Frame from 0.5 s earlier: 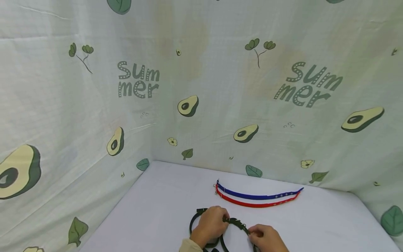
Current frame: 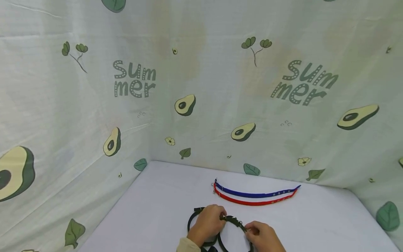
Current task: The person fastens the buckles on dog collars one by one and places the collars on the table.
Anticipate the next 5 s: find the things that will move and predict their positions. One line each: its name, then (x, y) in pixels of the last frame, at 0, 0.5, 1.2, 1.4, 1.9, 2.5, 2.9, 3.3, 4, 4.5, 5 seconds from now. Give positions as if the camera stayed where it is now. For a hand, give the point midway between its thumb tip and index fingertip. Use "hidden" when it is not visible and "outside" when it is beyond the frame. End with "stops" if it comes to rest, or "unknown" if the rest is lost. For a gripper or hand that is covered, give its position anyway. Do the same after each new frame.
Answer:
red dog collar: (253, 204) (253, 204) (253, 204) (253, 204) (254, 203) (255, 203) (255, 205) (254, 204) (258, 210) (259, 216) (257, 223)
left hand: (227, 224) (227, 212) (228, 200) (227, 197) (228, 198) (226, 199) (224, 199) (225, 198) (226, 194) (227, 192) (224, 190)
right hand: (247, 237) (260, 227) (283, 205) (284, 202) (284, 200) (286, 203) (286, 204) (286, 205) (290, 208) (292, 210) (294, 209)

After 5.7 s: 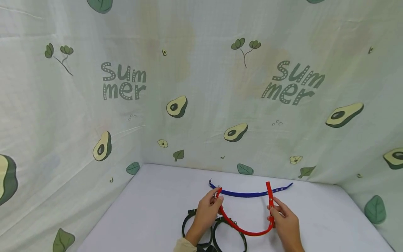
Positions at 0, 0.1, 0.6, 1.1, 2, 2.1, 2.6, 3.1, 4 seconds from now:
left hand: (223, 194) (224, 195) (225, 197) (225, 194) (231, 194) (232, 194) (234, 195) (235, 197) (236, 200)
right hand: (277, 206) (277, 206) (272, 206) (263, 202) (256, 203) (254, 204) stops

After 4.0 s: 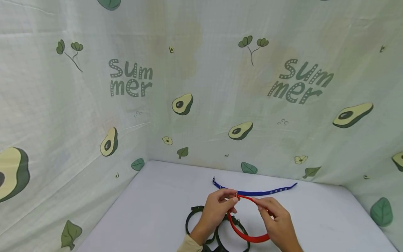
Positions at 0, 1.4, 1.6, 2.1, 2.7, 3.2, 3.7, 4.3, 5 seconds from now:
red dog collar: (249, 219) (247, 222) (248, 222) (246, 221) (245, 220) (247, 223) (248, 219) (251, 222) (252, 228)
left hand: (240, 199) (245, 205) (245, 205) (246, 202) (245, 198) (246, 200) (251, 203) (254, 207) (257, 213)
right hand: (259, 205) (253, 208) (252, 208) (251, 204) (250, 204) (248, 207) (252, 206) (261, 202) (260, 204)

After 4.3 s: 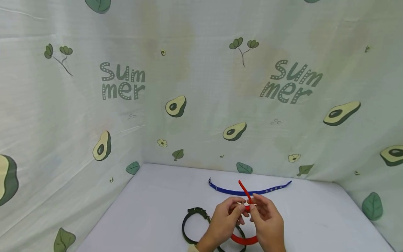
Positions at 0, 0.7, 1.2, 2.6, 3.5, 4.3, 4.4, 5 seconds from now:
red dog collar: (246, 223) (246, 228) (243, 227) (237, 227) (240, 228) (242, 228) (243, 227) (244, 222)
left hand: (248, 207) (251, 214) (249, 213) (247, 211) (246, 208) (246, 206) (245, 206) (236, 197)
right hand: (255, 202) (254, 204) (255, 203) (259, 212) (249, 209) (243, 206) (243, 207) (247, 207)

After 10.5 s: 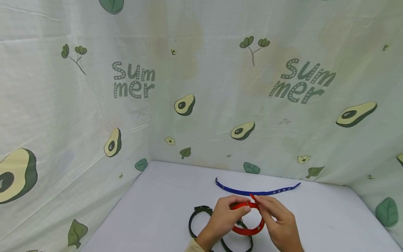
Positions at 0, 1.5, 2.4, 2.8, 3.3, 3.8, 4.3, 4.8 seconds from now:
red dog collar: (248, 218) (245, 223) (245, 220) (245, 221) (246, 222) (246, 223) (255, 230) (258, 234)
left hand: (253, 208) (251, 205) (247, 201) (244, 199) (246, 202) (248, 204) (251, 213) (254, 219)
right hand: (259, 205) (256, 209) (257, 204) (255, 205) (255, 208) (256, 209) (262, 211) (269, 218)

